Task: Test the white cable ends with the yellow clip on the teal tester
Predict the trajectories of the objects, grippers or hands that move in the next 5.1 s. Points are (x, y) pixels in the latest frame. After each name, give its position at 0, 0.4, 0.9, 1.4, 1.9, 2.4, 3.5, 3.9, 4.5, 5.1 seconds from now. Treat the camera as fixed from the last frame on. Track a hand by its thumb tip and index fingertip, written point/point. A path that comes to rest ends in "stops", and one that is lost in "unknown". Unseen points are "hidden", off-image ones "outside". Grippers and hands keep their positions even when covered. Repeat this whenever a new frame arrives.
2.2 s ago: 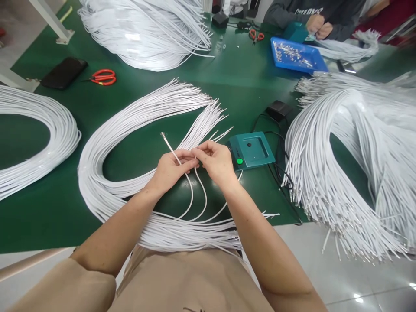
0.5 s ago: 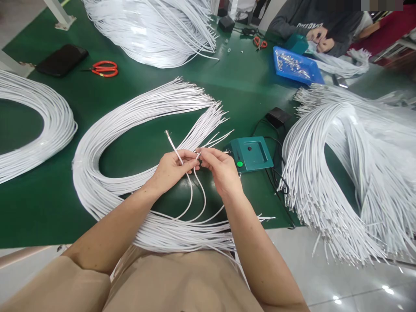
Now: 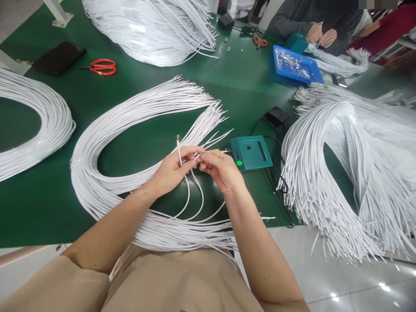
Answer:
white cable: (202, 194) (206, 196) (205, 196) (204, 195) (207, 197) (212, 195) (212, 197) (212, 189) (228, 213) (228, 213)
white cable: (188, 184) (191, 184) (190, 183) (188, 184) (192, 185) (192, 185) (191, 186) (194, 188) (205, 196) (202, 194)
left hand: (197, 162)/(203, 152) (199, 163)/(203, 147) (199, 160)/(200, 144) (197, 160)/(203, 149) (199, 163)/(202, 150) (204, 162)/(201, 148) (203, 162)/(196, 148) (201, 160)/(200, 155) (210, 175)/(210, 168) (202, 160)/(197, 162)
right hand: (201, 155)/(202, 157) (202, 158)/(207, 165) (201, 148)/(196, 154) (204, 158)/(204, 163) (204, 155)/(200, 161) (218, 154)/(216, 154) (225, 150)/(229, 137) (199, 218)/(195, 218) (195, 154)/(195, 160) (199, 152)/(200, 157)

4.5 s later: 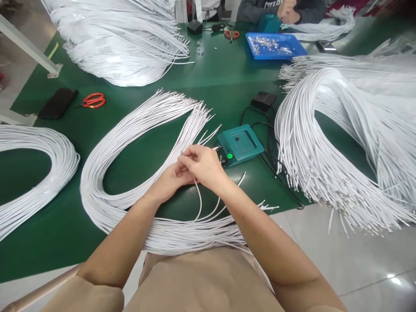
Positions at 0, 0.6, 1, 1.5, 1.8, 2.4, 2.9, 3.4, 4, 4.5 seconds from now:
left hand: (198, 172)/(200, 167) (189, 160)/(187, 163) (188, 161)/(191, 166) (189, 161)/(190, 164) (187, 161)/(184, 149) (190, 160)/(188, 150) (188, 159)/(188, 149) (189, 160)/(188, 149) (189, 161)/(190, 151) (193, 160)/(191, 150)
right hand: (181, 157)/(183, 162) (183, 154)/(186, 158) (177, 147)/(184, 158) (186, 147)/(187, 158) (186, 154)/(186, 158) (202, 148)/(200, 147) (194, 156)/(183, 150) (192, 155)/(190, 157) (191, 152)/(192, 158) (205, 149)/(204, 153)

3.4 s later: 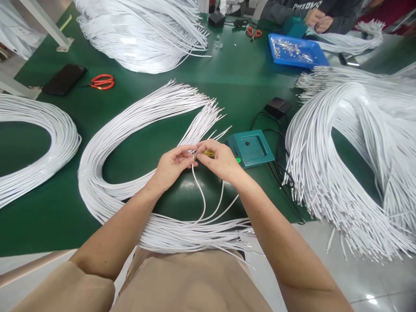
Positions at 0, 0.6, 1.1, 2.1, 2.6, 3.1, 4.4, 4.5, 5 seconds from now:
white cable: (227, 209) (227, 209) (227, 209) (227, 209) (227, 209) (260, 223) hidden hidden hidden
white cable: (202, 195) (203, 195) (204, 195) (204, 196) (200, 183) hidden hidden hidden hidden
bunch of white cables: hidden hidden hidden hidden hidden hidden (209, 169) (207, 175) (185, 168)
left hand: (196, 159)/(196, 148) (196, 161)/(197, 150) (200, 160)/(199, 148) (201, 162)/(197, 150) (197, 163)/(193, 149) (186, 165)/(178, 142) (224, 165)/(218, 160) (220, 177)/(216, 173) (200, 167)/(193, 161)
right hand: (200, 155)/(197, 156) (199, 152)/(199, 157) (213, 150)/(212, 154) (229, 142)/(231, 128) (180, 212)/(184, 212) (211, 237)/(207, 239) (236, 175)/(225, 176) (232, 169)/(222, 172) (202, 178)/(201, 182)

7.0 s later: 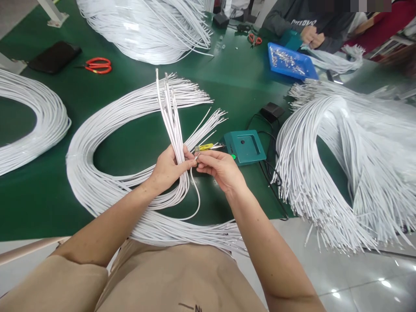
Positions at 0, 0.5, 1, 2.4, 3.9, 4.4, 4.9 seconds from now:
white cable: (198, 194) (198, 195) (198, 194) (201, 193) (199, 190) (196, 177) hidden
left hand: (195, 162)/(188, 154) (193, 160)/(187, 154) (194, 160)/(187, 154) (197, 159)/(198, 147) (195, 156)/(194, 153) (195, 158)/(191, 144) (196, 162)/(196, 154)
right hand: (197, 156)/(196, 154) (205, 150)/(199, 149) (199, 158)/(199, 157) (202, 153)/(198, 153) (227, 139)/(230, 124) (181, 197)/(184, 200) (200, 155)/(200, 160)

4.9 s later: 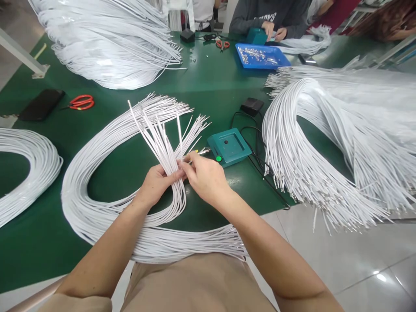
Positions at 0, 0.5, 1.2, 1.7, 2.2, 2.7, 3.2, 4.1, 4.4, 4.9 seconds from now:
bunch of white cables: (171, 169) (160, 167) (161, 168) (164, 170) (164, 170) (167, 166) (170, 164) (173, 164) (165, 165) (163, 165)
white cable: (180, 146) (184, 200) (184, 200) (185, 201) (187, 202) (190, 202) (192, 198) (192, 197) (191, 197) (216, 199)
left hand: (182, 172)/(182, 164) (177, 165)/(170, 163) (178, 166)/(169, 166) (180, 169)/(172, 168) (180, 168)/(173, 165) (181, 167)/(183, 155) (184, 162)/(181, 153) (186, 164)/(184, 159) (179, 164)/(175, 154) (176, 163)/(178, 158)
right hand: (183, 164)/(186, 168) (177, 182)/(183, 190) (174, 155)/(180, 164) (173, 148)/(178, 164) (179, 152)/(181, 163) (181, 164)/(184, 169) (199, 155)/(196, 154) (210, 144)/(207, 129) (182, 170)/(179, 165) (187, 221)/(185, 223)

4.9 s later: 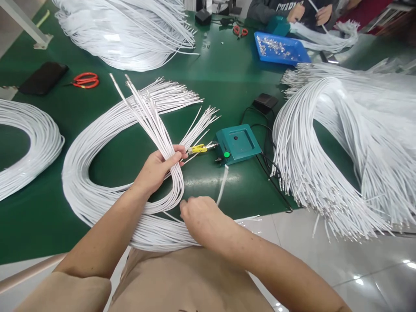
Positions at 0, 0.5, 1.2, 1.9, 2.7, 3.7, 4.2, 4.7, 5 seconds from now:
bunch of white cables: (169, 155) (167, 156) (163, 154) (170, 157) (169, 156) (176, 155) (179, 156) (172, 155) (168, 154)
white cable: hidden (188, 172) (188, 190) (191, 191) (189, 190) (194, 191) (194, 192) (193, 193) (185, 175)
left hand: (183, 154)/(184, 150) (182, 155)/(182, 157) (181, 155)/(171, 152) (187, 159)/(181, 154) (184, 159)/(181, 145) (188, 157)/(187, 145) (190, 159)/(188, 156) (187, 158)/(183, 147) (185, 159)/(178, 141)
right hand: (188, 215)/(186, 216) (182, 153)/(188, 161) (181, 145)/(183, 149) (177, 135)/(178, 148) (183, 142)/(184, 152) (204, 147)/(202, 148) (206, 147)/(203, 150) (211, 142)/(211, 128) (180, 198)/(180, 201)

